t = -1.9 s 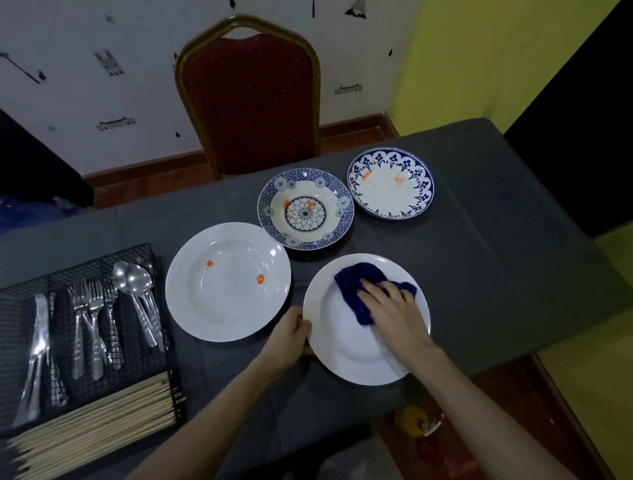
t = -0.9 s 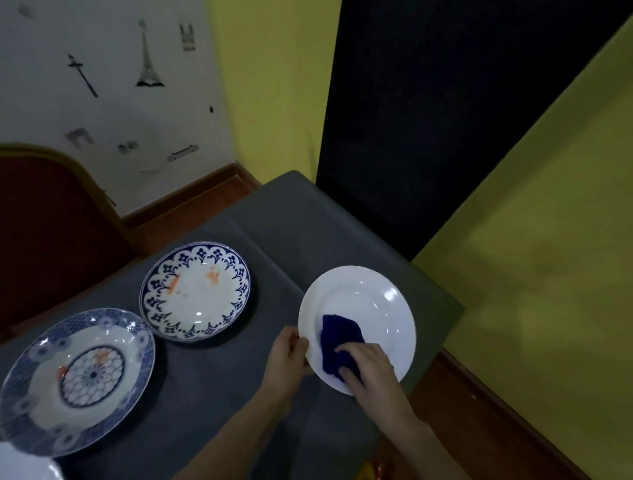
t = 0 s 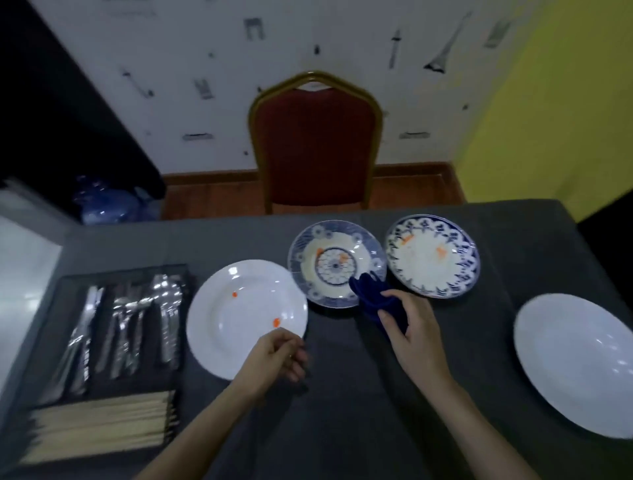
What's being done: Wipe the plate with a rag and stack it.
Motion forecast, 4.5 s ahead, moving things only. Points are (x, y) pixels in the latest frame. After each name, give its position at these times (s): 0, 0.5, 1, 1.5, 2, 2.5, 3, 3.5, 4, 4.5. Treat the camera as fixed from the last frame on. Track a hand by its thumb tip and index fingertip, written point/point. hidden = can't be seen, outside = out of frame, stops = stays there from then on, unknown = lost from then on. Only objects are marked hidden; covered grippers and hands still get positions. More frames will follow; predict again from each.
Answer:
white plate: (246, 317) (256, 318) (284, 381) (290, 387) (292, 389) (286, 391) (288, 390) (280, 387) (277, 381) (282, 380)
dark blue rag: (378, 300) (264, 328) (291, 351) (318, 371) (254, 386) (300, 383) (252, 372) (300, 398) (258, 349) (282, 398)
left hand: (293, 343)/(301, 349) (209, 365)/(213, 368) (214, 416)/(219, 406) (218, 414)/(226, 405) (218, 409)/(225, 402) (213, 406)/(223, 400) (215, 404)/(223, 396) (210, 393)/(220, 387) (211, 388)/(219, 384) (218, 386)/(226, 381)
right hand: (381, 312)/(383, 293) (271, 341)/(267, 323) (298, 377)/(290, 356) (330, 421)/(322, 382) (269, 437)/(247, 400) (314, 429)/(301, 399) (264, 426)/(241, 390) (333, 449)/(300, 416) (268, 395)/(255, 357) (301, 435)/(275, 407)

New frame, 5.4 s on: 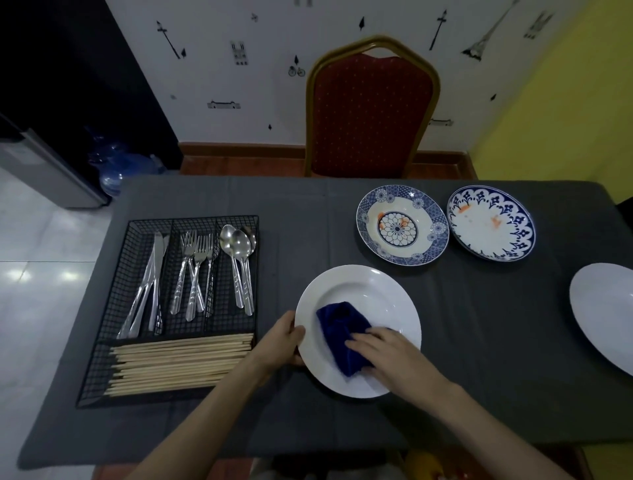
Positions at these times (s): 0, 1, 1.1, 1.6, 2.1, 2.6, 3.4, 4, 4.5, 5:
white plate: (358, 331) (403, 316) (425, 330) (535, 350) (606, 325) (614, 318) stops
blue floral bowl with center medallion: (402, 226) (402, 226) (402, 226) (402, 226) (402, 226) (402, 226) (401, 227) (358, 316) (365, 316) (358, 319)
dark blue rag: (344, 335) (391, 328) (406, 326) (590, 326) outside outside (487, 270) (387, 302) (344, 299) (371, 316)
left hand: (301, 328)/(309, 323) (361, 293)/(368, 298) (388, 299)/(393, 308) (528, 299)/(533, 307) (601, 303)/(600, 308) (585, 288)/(586, 295) (379, 252)/(373, 243) (318, 331)/(322, 318) (321, 330)/(322, 319) (315, 336)/(322, 322)
right hand: (365, 380)/(349, 347) (395, 370)/(387, 339) (403, 367)/(398, 335) (579, 371)/(587, 340) outside outside (488, 280)/(489, 254) (391, 362)/(387, 324) (362, 332)/(339, 302) (394, 373)/(380, 331)

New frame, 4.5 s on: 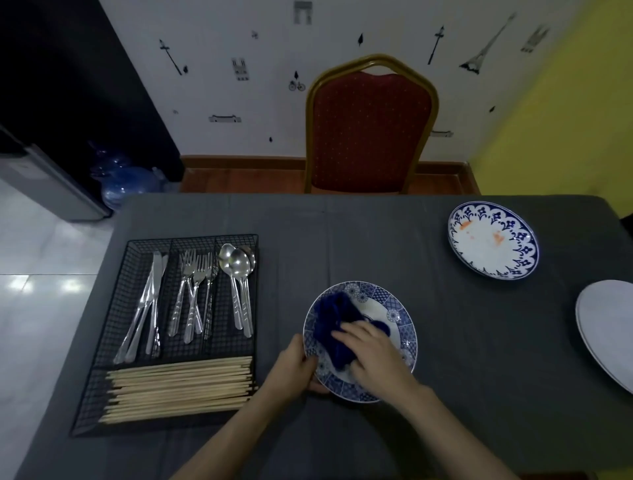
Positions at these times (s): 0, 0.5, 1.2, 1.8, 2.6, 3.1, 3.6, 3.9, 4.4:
blue floral bowl with center medallion: (360, 341) (353, 344) (353, 346) (357, 342) (359, 344) (360, 342) (426, 345) (526, 376) (620, 367)
dark blue rag: (338, 325) (366, 340) (350, 353) (332, 356) (369, 333) (336, 334) (459, 358) (555, 349) outside
left hand: (315, 357)/(316, 345) (308, 364)/(316, 348) (295, 343)/(305, 335) (304, 349)/(305, 342) (314, 354)/(311, 345) (316, 358)/(318, 344) (388, 343)/(393, 332) (505, 355)/(512, 344) (595, 353)/(602, 347)
right hand: (356, 360)/(333, 328) (391, 402)/(376, 357) (382, 389)/(357, 367) (351, 398)/(335, 367) (391, 380)/(380, 344) (351, 383)/(337, 345) (477, 421)/(466, 375) (550, 410)/(555, 365) outside

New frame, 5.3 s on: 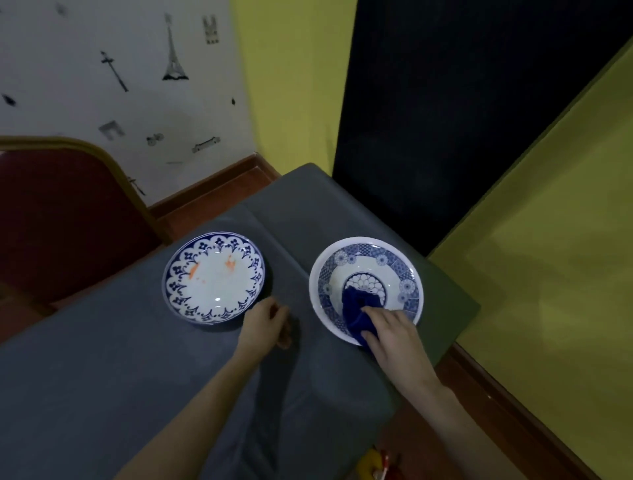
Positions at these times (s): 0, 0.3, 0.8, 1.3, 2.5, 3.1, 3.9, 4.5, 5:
small white plate with navy patterned rim: (214, 277) (210, 279) (176, 366) outside outside outside outside outside outside
dark blue rag: (361, 312) (331, 309) (262, 322) (129, 475) outside outside outside outside outside
left hand: (285, 307)/(281, 319) (202, 315)/(206, 318) (130, 404)/(130, 393) outside outside outside outside outside outside
right hand: (364, 333)/(365, 308) (336, 330)/(334, 305) (273, 346)/(268, 318) outside outside outside outside outside outside

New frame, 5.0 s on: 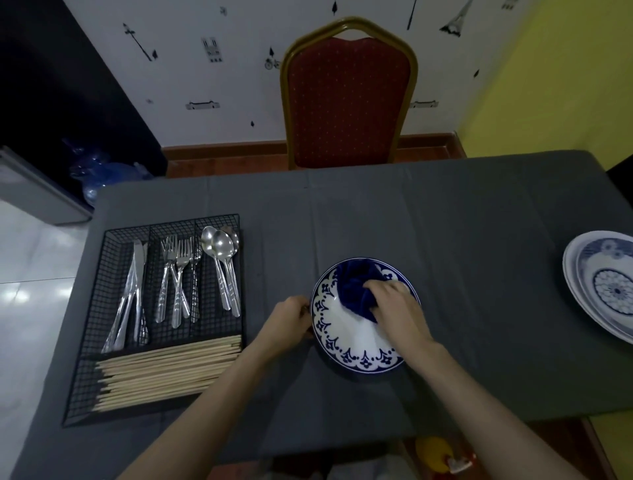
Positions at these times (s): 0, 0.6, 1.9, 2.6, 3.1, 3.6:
small white plate with navy patterned rim: (365, 315) (366, 316) (502, 290) outside outside outside
dark blue rag: (358, 286) (371, 314) (544, 313) outside outside outside
left hand: (310, 312)/(310, 317) (312, 314)/(316, 316) (430, 285)/(441, 279) (596, 271)/(602, 271) (587, 268)/(589, 269) (588, 257)/(583, 265)
right hand: (380, 309)/(367, 287) (393, 328)/(379, 307) (547, 342)/(555, 310) outside outside outside

